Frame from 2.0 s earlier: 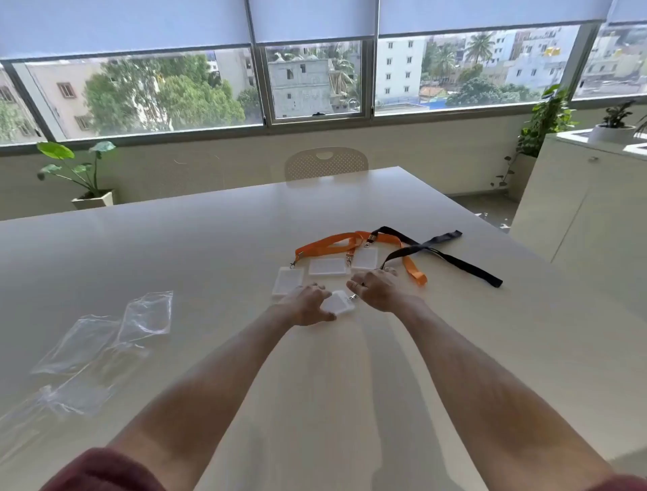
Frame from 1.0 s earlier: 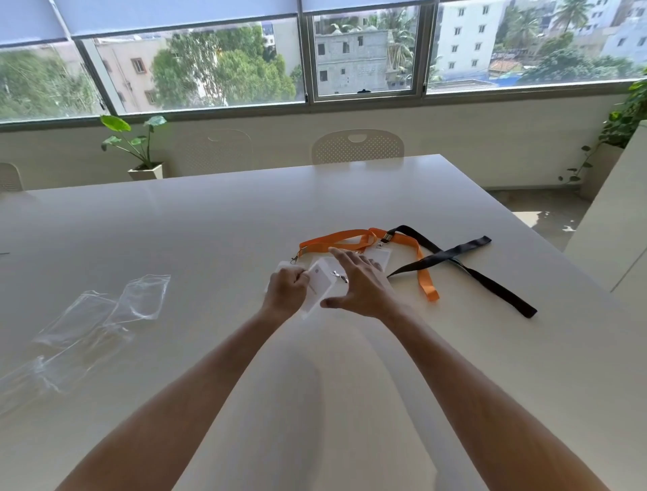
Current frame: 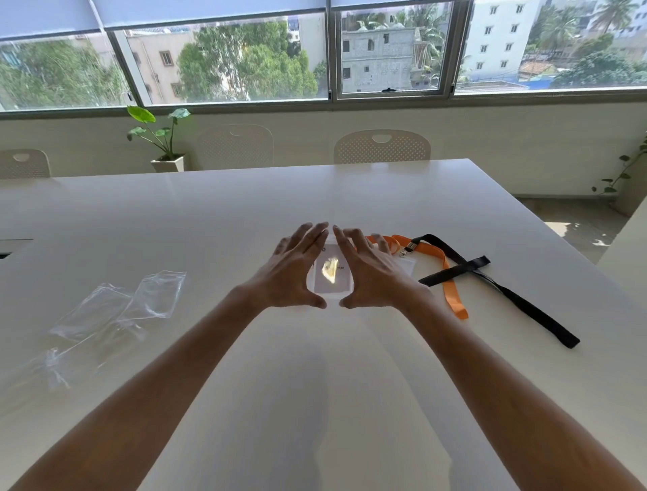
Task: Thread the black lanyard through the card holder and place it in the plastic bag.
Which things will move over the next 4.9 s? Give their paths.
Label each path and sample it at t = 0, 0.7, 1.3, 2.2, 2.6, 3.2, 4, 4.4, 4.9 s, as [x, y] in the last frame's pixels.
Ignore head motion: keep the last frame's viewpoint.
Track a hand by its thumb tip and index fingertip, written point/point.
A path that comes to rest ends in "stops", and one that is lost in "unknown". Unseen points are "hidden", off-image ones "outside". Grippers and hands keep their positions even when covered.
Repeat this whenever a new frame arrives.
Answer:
card holder with black lanyard: [331, 268] [343, 249] [336, 238] [322, 231] [327, 238] [338, 258] [358, 282] [367, 290] [366, 291]
left hand: [328, 305]/[323, 225] [340, 285]/[326, 211] [338, 269]/[315, 207] [317, 262]/[304, 201] [317, 261]/[311, 206] [322, 275]/[326, 224] [340, 315]/[342, 251] [354, 325]/[349, 255] [357, 328]/[347, 255]
right hand: [338, 306]/[337, 225] [357, 263]/[344, 244] [348, 274]/[338, 284] [334, 291]/[327, 311] [343, 266]/[335, 291] [358, 211]/[340, 232] [375, 188]/[356, 200] [372, 191]/[359, 206] [370, 215]/[354, 230]

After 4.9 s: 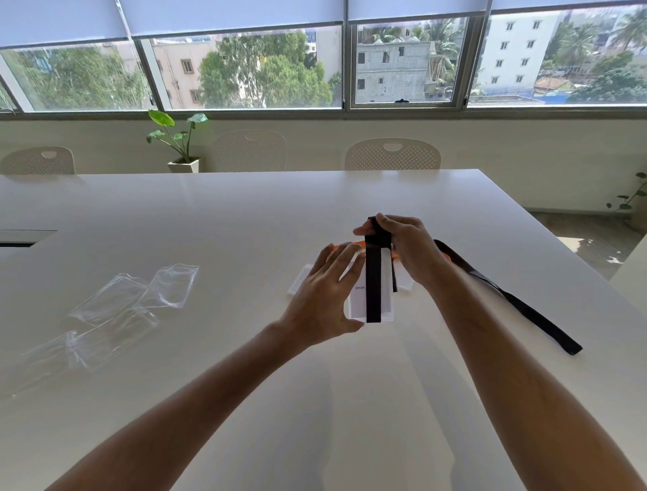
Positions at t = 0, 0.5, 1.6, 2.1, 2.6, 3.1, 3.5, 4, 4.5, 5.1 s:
card holder with black lanyard: [372, 289] [369, 284] [338, 246] [319, 234] [311, 236] [332, 261] [342, 282] [331, 288] [312, 298] [258, 293]
left hand: [362, 323]/[355, 253] [365, 320]/[349, 251] [345, 278]/[313, 220] [324, 266]/[295, 205] [309, 268]/[291, 211] [325, 290]/[315, 239] [328, 311]/[326, 257] [317, 323]/[314, 266] [292, 335]/[293, 278] [227, 331]/[199, 287]
right hand: [378, 216]/[363, 230] [373, 236]/[357, 247] [337, 275]/[333, 254] [338, 274]/[328, 277] [327, 295]/[319, 308] [338, 262]/[330, 276] [343, 261]/[335, 264] [333, 268]/[333, 249] [311, 272]/[304, 266] [262, 266]/[254, 261]

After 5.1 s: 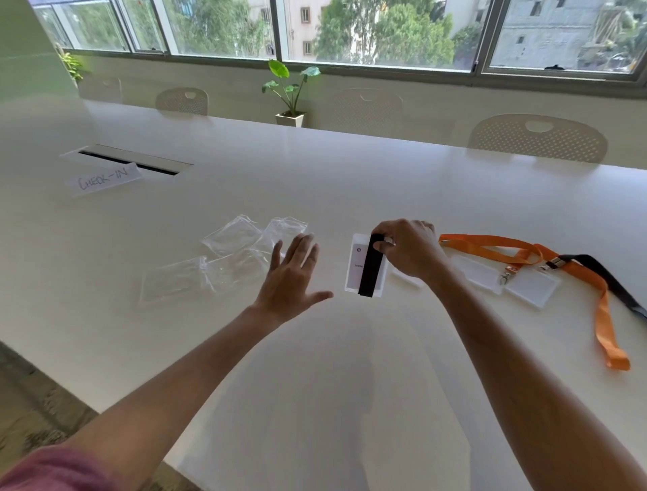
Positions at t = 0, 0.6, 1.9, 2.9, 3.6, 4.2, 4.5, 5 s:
card holder with black lanyard: [368, 266] [319, 255] [252, 240] [246, 225] [231, 239] [226, 243] [227, 243] [225, 257]
clear plastic bag: [173, 280] [149, 275] [162, 263] [198, 251] [201, 243] [204, 234] [202, 232] [200, 251]
left hand: [330, 294]/[311, 246] [218, 282]/[202, 243] [190, 282]/[177, 240] [234, 275]/[217, 227] [240, 264]/[217, 220] [245, 253]/[219, 213] [250, 245]/[222, 208] [221, 217]/[229, 220]
right hand: [379, 239]/[370, 233] [329, 229]/[322, 223] [262, 218]/[256, 213] [260, 204]/[260, 203] [249, 220]/[251, 223] [237, 232]/[235, 233] [237, 234]/[236, 234] [238, 238]/[237, 235]

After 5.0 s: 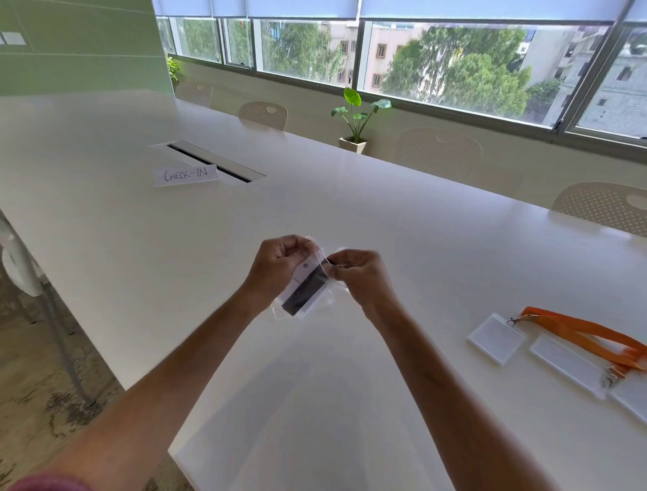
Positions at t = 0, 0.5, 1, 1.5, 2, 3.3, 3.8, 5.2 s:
card holder with black lanyard: [306, 286] [305, 290] [318, 285] [317, 292] [318, 288] [311, 293] [312, 291] [402, 264]
clear plastic bag: [302, 285] [305, 285] [316, 284] [315, 289] [316, 286] [309, 290] [308, 289] [401, 261]
left hand: [310, 244]/[318, 249] [303, 243]/[310, 248] [322, 256]/[326, 258] [320, 260]/[324, 261] [315, 257]/[321, 260] [307, 261]/[310, 265] [312, 269]/[308, 265] [385, 261]/[385, 260]
right hand: [322, 270]/[322, 267] [323, 274]/[323, 273] [318, 263]/[322, 261] [327, 271]/[327, 271] [322, 267]/[323, 270] [329, 279]/[324, 277] [332, 274]/[329, 274] [445, 273]/[448, 267]

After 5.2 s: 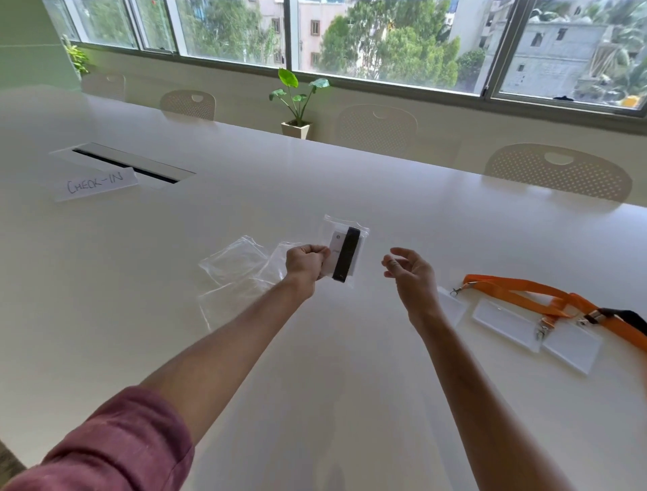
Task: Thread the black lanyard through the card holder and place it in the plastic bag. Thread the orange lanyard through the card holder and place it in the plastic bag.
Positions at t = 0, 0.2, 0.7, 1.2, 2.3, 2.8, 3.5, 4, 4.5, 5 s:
card holder with orange lanyard: [452, 307] [452, 307] [452, 307] [452, 307] [468, 322] [499, 332] [548, 340] [550, 333] [561, 327] [557, 306]
left hand: [328, 252]/[327, 252] [335, 248]/[333, 245] [339, 249]/[334, 248] [367, 265]/[361, 243] [458, 335]/[437, 315] [483, 329]/[473, 333] [539, 349]/[502, 299] [519, 369]/[513, 275] [528, 366]/[532, 264] [525, 343]/[525, 244]
right hand: [387, 257]/[390, 250] [406, 265]/[410, 258] [430, 283]/[436, 271] [440, 289]/[446, 275] [478, 325]/[487, 310] [499, 320]/[503, 316] [539, 334]/[558, 319] [538, 324]/[559, 301] [536, 326]/[533, 301] [520, 334]/[508, 311]

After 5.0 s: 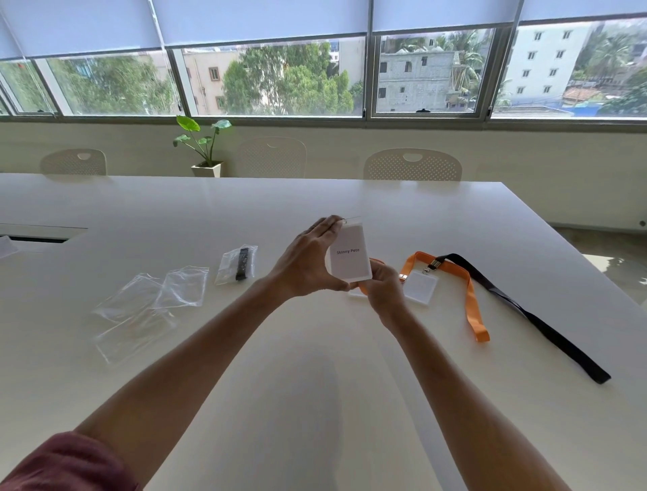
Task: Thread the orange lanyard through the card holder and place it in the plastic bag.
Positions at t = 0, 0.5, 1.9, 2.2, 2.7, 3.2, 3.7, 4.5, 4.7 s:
card holder with orange lanyard: [349, 252] [334, 241] [317, 248] [321, 254] [333, 273] [342, 298] [352, 311] [354, 290] [349, 285]
left hand: [351, 287]/[337, 218] [339, 275]/[320, 210] [313, 278]/[305, 223] [311, 280]/[307, 228] [319, 299]/[323, 250] [323, 326]/[331, 271] [335, 342]/[346, 285] [353, 325]/[335, 262] [352, 320]/[327, 255]
right hand: [359, 284]/[344, 270] [345, 280]/[335, 289] [323, 292]/[319, 313] [324, 284]/[319, 307] [346, 251]/[330, 266] [362, 232]/[345, 237] [373, 234]/[359, 233] [358, 274]/[345, 277] [359, 273]/[345, 283]

